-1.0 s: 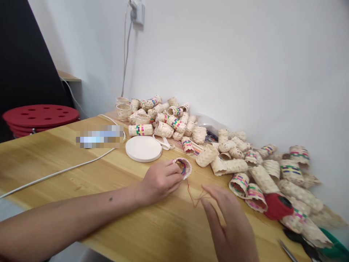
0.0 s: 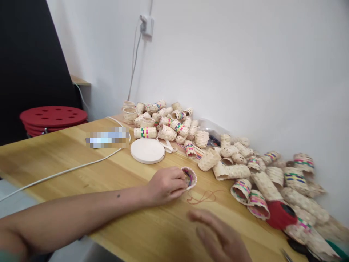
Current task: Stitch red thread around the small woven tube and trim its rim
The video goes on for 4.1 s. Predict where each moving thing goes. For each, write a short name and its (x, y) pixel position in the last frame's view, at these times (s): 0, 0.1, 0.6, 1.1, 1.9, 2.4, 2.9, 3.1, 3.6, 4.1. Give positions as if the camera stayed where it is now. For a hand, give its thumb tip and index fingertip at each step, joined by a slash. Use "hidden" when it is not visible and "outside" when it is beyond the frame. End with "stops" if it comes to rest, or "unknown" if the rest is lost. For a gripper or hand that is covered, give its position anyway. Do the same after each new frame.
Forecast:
small woven tube with colored band: (189, 178) (190, 179) (189, 184) (188, 177) (185, 176) (177, 177) (180, 185) stops
red thread with needle: (203, 198) (203, 198) (193, 199) (197, 200) hidden hidden (211, 196) (197, 186) (208, 184) (206, 183)
left hand: (186, 187)/(184, 190) (188, 190)/(185, 192) (188, 195)/(185, 199) (188, 187)/(183, 191) (185, 184)/(184, 189) (182, 176)/(182, 179) (185, 181)/(186, 179) (185, 182)/(185, 180) (185, 183)/(184, 182) (185, 182)/(183, 182)

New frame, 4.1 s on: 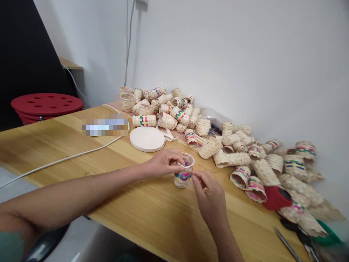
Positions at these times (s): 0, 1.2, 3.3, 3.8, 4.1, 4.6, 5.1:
small woven tube with colored band: (184, 172) (188, 161) (178, 148) (186, 175) stops
left hand: (187, 170)/(185, 170) (188, 170)/(185, 173) (179, 155)/(178, 158) (186, 171)/(185, 170) (186, 170)/(185, 172) (185, 170)/(185, 174) (187, 173)/(188, 176)

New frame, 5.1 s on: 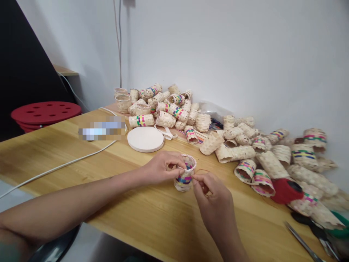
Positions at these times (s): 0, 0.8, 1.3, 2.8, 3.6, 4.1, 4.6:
small woven tube with colored band: (185, 174) (190, 168) (189, 165) (189, 166) (180, 152) (179, 150) (184, 173)
red thread with needle: (203, 171) (211, 175) (212, 175) (194, 180) hidden hidden (210, 183)
left hand: (186, 172)/(187, 175) (187, 180)/(191, 181) (187, 177)/(194, 177) (190, 179)/(191, 182) (182, 162)/(182, 163) (180, 158)/(180, 159) (185, 165)/(187, 167)
right hand: (196, 180)/(191, 182) (194, 182)/(190, 184) (194, 185)/(189, 179) (197, 176)/(193, 173) unknown

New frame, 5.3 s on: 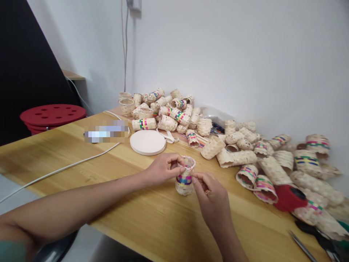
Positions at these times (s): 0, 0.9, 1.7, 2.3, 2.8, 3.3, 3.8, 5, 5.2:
small woven tube with colored band: (185, 177) (189, 162) (185, 172) (185, 171) (185, 171) (187, 170) (188, 165) (182, 181) (183, 182)
left hand: (185, 169)/(183, 171) (187, 175)/(189, 174) (186, 170)/(187, 171) (186, 169)/(187, 171) (185, 168)/(186, 171) (186, 172)/(187, 173) (187, 175)/(188, 176) (186, 172)/(187, 175) (186, 171)/(185, 173)

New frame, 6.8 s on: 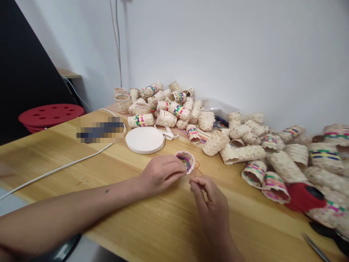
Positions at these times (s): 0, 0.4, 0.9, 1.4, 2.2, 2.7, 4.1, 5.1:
red thread with needle: (197, 170) (196, 173) (185, 174) (185, 173) (187, 178) (188, 181) (184, 180) (184, 179)
left hand: (185, 174)/(188, 174) (185, 173)/(187, 176) (181, 164)/(184, 165) (181, 164)/(183, 167) (184, 174)/(184, 176) (183, 178)/(184, 178) (184, 171)/(187, 172) (184, 173)/(188, 173)
right hand: (194, 184)/(190, 184) (195, 179)/(190, 178) (186, 174)/(184, 173) (185, 172)/(184, 172) (187, 177)/(185, 179) (190, 180)/(189, 178) (187, 179)/(185, 176) (187, 180)/(184, 177)

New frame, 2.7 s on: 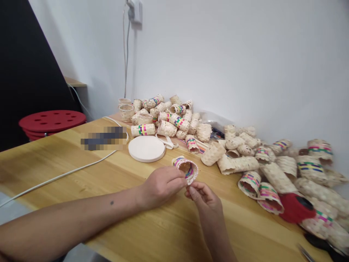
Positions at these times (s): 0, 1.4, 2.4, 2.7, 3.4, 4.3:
left hand: (185, 185)/(186, 186) (186, 178)/(188, 180) (185, 181)/(189, 181) stops

